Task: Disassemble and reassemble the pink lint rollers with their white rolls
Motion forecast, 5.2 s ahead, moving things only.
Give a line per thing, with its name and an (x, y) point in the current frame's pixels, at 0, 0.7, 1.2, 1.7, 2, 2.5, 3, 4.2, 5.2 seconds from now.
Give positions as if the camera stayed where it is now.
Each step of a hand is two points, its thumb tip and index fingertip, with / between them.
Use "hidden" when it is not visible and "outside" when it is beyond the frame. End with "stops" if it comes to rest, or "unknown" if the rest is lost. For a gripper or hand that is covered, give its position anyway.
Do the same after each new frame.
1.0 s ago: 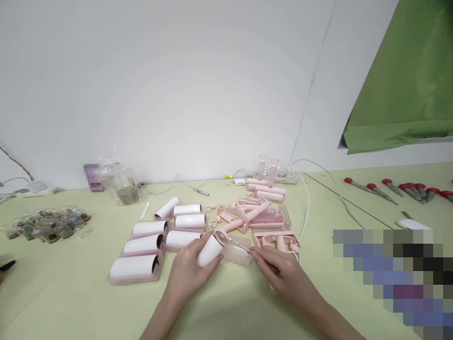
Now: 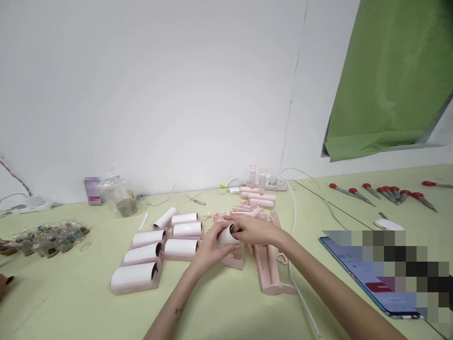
white lint roll: (227, 236) (228, 267) (175, 266) stops
white lint roll: hidden hidden hidden (245, 196) (229, 280) (237, 293) (232, 288) (234, 296) (239, 287)
translucent pink roller cover: (234, 259) (231, 279) (173, 278) stops
pink lint roller frame: hidden hidden hidden (244, 188) (230, 270) (242, 282) (238, 275) (242, 287) (235, 271)
pink roller handle: hidden hidden hidden (256, 168) (238, 231) (236, 249) (230, 244) (226, 256) (242, 248)
left hand: (237, 246)/(235, 227) (229, 279)/(236, 252) (182, 288)/(188, 255) (207, 274)/(197, 229) (242, 262)/(243, 248) (247, 265)/(237, 272) (245, 266)/(236, 268) (218, 233)/(234, 255) (234, 296)/(220, 257)
right hand: (236, 228)/(238, 238) (279, 195)/(277, 207) (256, 181)/(260, 170) (251, 169)/(257, 149) (233, 241)/(233, 222) (231, 230)/(243, 242) (227, 222)/(238, 235) (248, 176)/(255, 194) (240, 256)/(244, 252)

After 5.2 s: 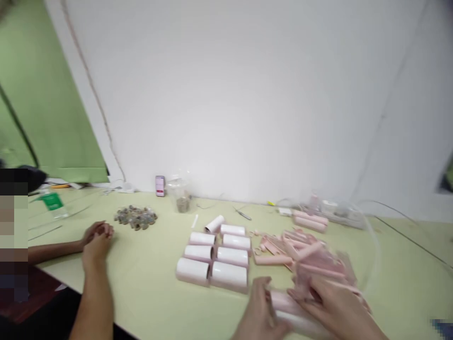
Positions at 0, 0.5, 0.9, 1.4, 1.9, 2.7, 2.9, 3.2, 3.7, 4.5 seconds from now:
white lint roll: (297, 323) (312, 278) (286, 282) (267, 279) (264, 271) (270, 277) (270, 277) (272, 277) (272, 273) (264, 262)
thin metal pry tool: hidden hidden hidden hidden hidden (296, 285) (298, 287) (300, 289) (294, 270) (301, 256)
pink lint roller frame: (292, 303) (339, 277) (320, 289) (287, 279) (274, 270) (292, 257) (292, 258) (290, 259) (287, 249) (294, 266)
pink roller handle: (302, 281) (388, 274) (344, 273) (307, 220) hidden hidden hidden hidden hidden hidden
left hand: (290, 329)/(273, 280) (280, 293)/(276, 274) (304, 275)/(291, 255) (274, 261)/(275, 267) (270, 263)/(270, 260) (276, 279)/(275, 265) (275, 282)/(275, 265) (276, 283)/(276, 265) (285, 276)/(275, 262) (274, 264)/(262, 247)
right hand: (301, 291)/(305, 287) (363, 264)/(351, 259) (324, 263)/(316, 270) (300, 215)/(301, 218) (258, 221)/(259, 217) (308, 296)/(297, 305) (309, 295)/(295, 306) (309, 296)/(297, 308) (294, 279)/(283, 253) (299, 264)/(295, 273)

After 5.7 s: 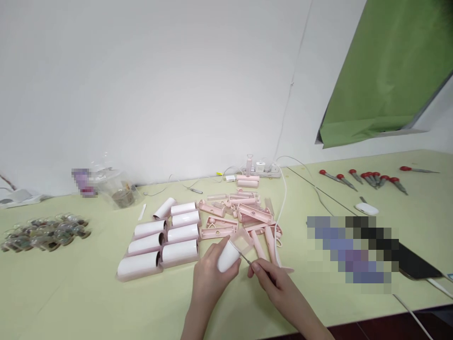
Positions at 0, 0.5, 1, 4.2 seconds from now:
white lint roll: (228, 256) (228, 244) (239, 239) (165, 258)
white lint roll: (247, 183) (247, 183) (247, 183) (239, 175)
thin metal pry tool: (247, 261) (273, 237) (274, 207) hidden
pink lint roller frame: (248, 178) (248, 178) (248, 178) (240, 169)
pink roll end plug: (234, 246) (244, 241) (254, 225) hidden
left hand: (233, 260)/(229, 237) (232, 248)/(225, 228) (238, 247)/(242, 228) (206, 240)/(196, 216)
right hand: (253, 265)/(252, 281) (266, 237)/(260, 244) (265, 215)/(263, 217) (241, 156)/(244, 149)

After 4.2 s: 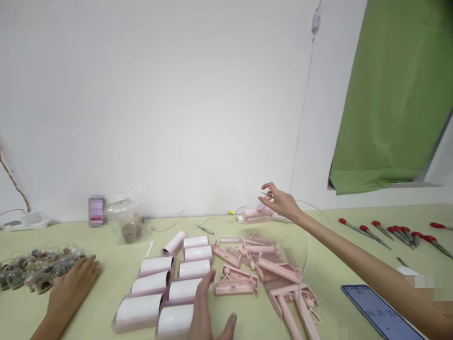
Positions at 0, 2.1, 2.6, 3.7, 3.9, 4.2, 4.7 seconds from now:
white lint roll: (258, 217) (229, 308) (224, 311) outside (220, 314) (223, 309) (241, 311)
thin metal pry tool: hidden (305, 280) hidden (279, 274) (278, 282) (277, 296) (275, 320)
pink lint roller frame: (258, 212) (241, 307) (236, 312) outside (235, 311) (236, 308) (252, 293)
pink roller handle: (263, 200) (270, 306) (266, 299) (279, 331) (252, 239) hidden hidden
left hand: (228, 298)/(217, 265) (229, 297)/(241, 305) (233, 295)/(243, 312) (244, 315)/outside (232, 294)/(243, 295) (235, 294)/(221, 276) (251, 317)/(246, 287)
right hand: (261, 199)/(262, 191) (284, 278)/(293, 303) (256, 244)/(262, 259) (268, 277)/(274, 300) (249, 237)/(248, 235) (247, 276)/(239, 258) (283, 336)/(262, 313)

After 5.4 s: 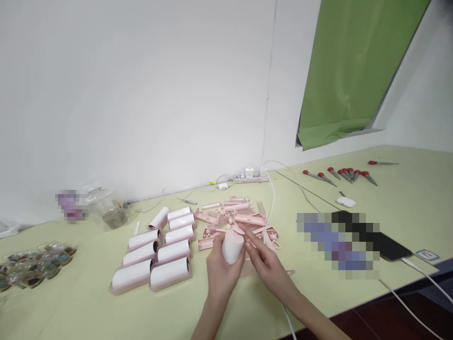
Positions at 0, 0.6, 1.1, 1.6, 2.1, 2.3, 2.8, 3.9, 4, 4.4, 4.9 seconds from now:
white lint roll: (232, 246) (226, 231) (210, 221) (198, 221) (208, 251) (219, 263) (228, 280) (231, 279) (232, 280) (236, 277) (241, 254)
thin metal pry tool: (251, 242) (246, 227) (245, 230) (244, 233) (243, 236) (239, 261) (250, 276) hidden hidden (256, 274) (281, 208)
pink lint roller frame: (238, 232) (231, 219) (220, 217) (219, 218) (211, 251) stops
pink roll end plug: hidden hidden hidden hidden (212, 240) (225, 253) (234, 268) (237, 267) (238, 268) (242, 263) (268, 238)
left hand: (240, 246)/(231, 232) (235, 232)/(226, 221) (218, 222)/(208, 214) (209, 218)/(192, 213) (214, 251)/(206, 235) (225, 265)/(218, 244) (235, 282)/(229, 259) (237, 279)/(231, 256) (238, 281)/(231, 256) (237, 282)/(234, 255) (243, 267)/(237, 238)
right hand: (247, 244)/(241, 223) (242, 229)/(236, 213) (220, 217)/(215, 208) (220, 207)/(220, 207) (245, 233)/(243, 236) (250, 264)/(247, 268) (261, 282)/(255, 284) unknown

